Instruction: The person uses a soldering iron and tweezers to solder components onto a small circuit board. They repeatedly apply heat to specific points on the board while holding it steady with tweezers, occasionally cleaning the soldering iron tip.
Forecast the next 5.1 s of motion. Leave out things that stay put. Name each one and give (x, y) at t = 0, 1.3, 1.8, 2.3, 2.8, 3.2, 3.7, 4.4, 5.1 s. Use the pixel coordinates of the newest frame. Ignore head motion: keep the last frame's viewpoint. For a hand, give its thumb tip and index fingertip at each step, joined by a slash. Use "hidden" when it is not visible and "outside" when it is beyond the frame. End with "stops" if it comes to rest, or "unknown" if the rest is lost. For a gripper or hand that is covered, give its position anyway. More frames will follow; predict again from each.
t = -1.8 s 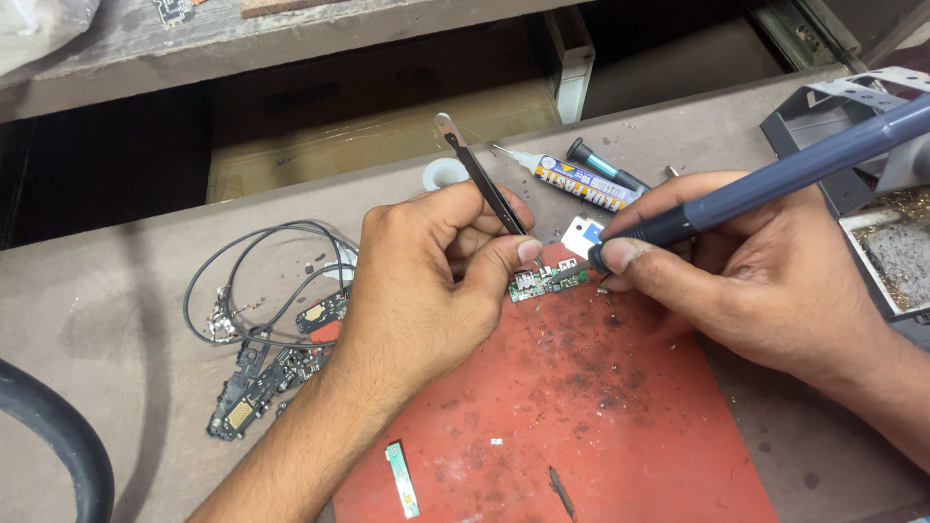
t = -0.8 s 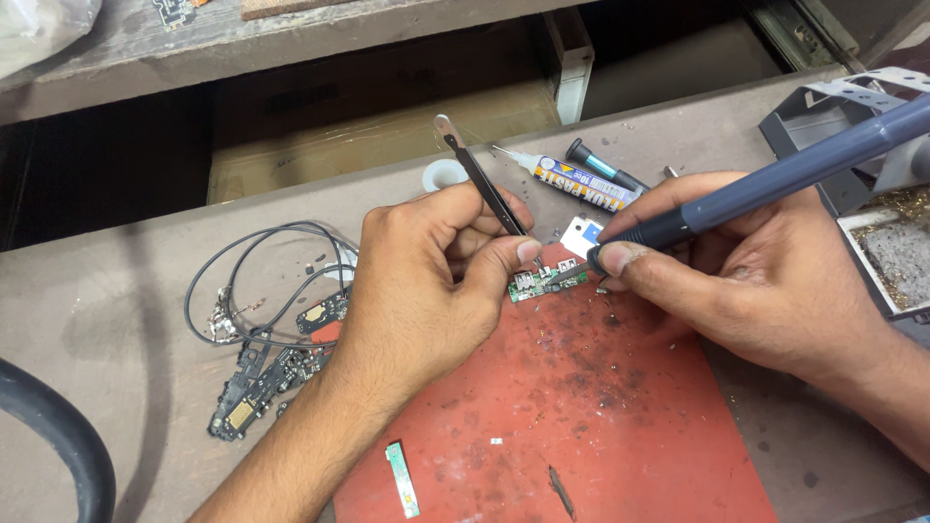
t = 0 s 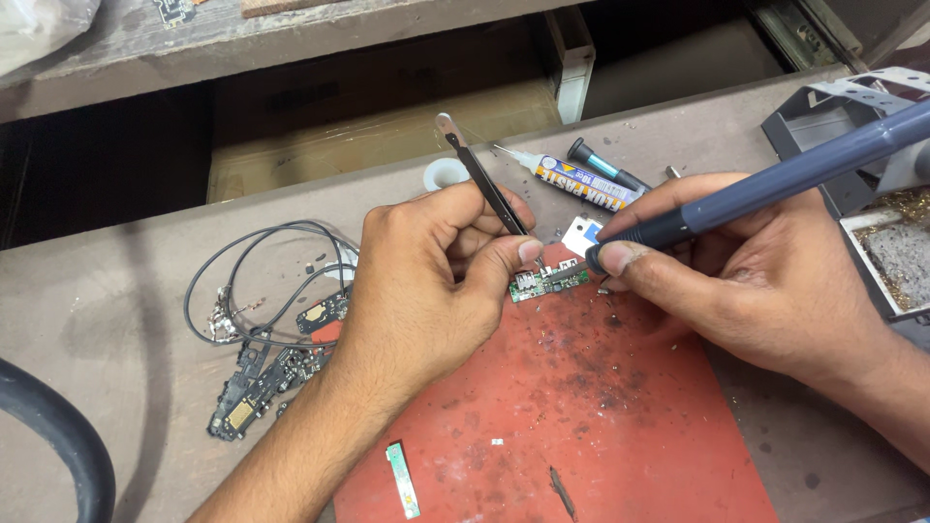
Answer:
blue soldering iron: (738, 199) (738, 200) (738, 201) (734, 203) (737, 231) (737, 241) (738, 226) (748, 216) (746, 217)
right hand: (621, 257)/(612, 241) (620, 258)/(611, 242) (617, 257)/(609, 240) (614, 255)/(605, 239) (611, 278)/(605, 257) (608, 288)/(600, 262) (613, 279)/(607, 257) (629, 260)/(620, 242) (630, 262)/(617, 242)

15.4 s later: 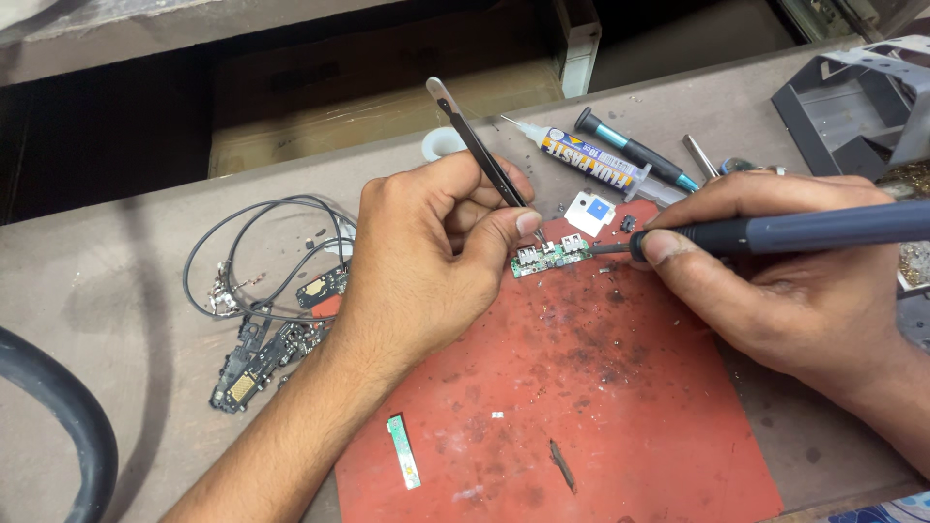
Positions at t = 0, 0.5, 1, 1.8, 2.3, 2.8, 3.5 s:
blue soldering iron: (799, 231) (803, 220) (794, 222) (793, 229) (790, 230) (786, 224) (775, 237)
right hand: (660, 238)/(662, 228) (667, 234)/(663, 227) (656, 238)/(653, 225) (654, 242)/(653, 226) (651, 243)/(650, 227) (644, 238)/(637, 216) (635, 249)/(630, 221)

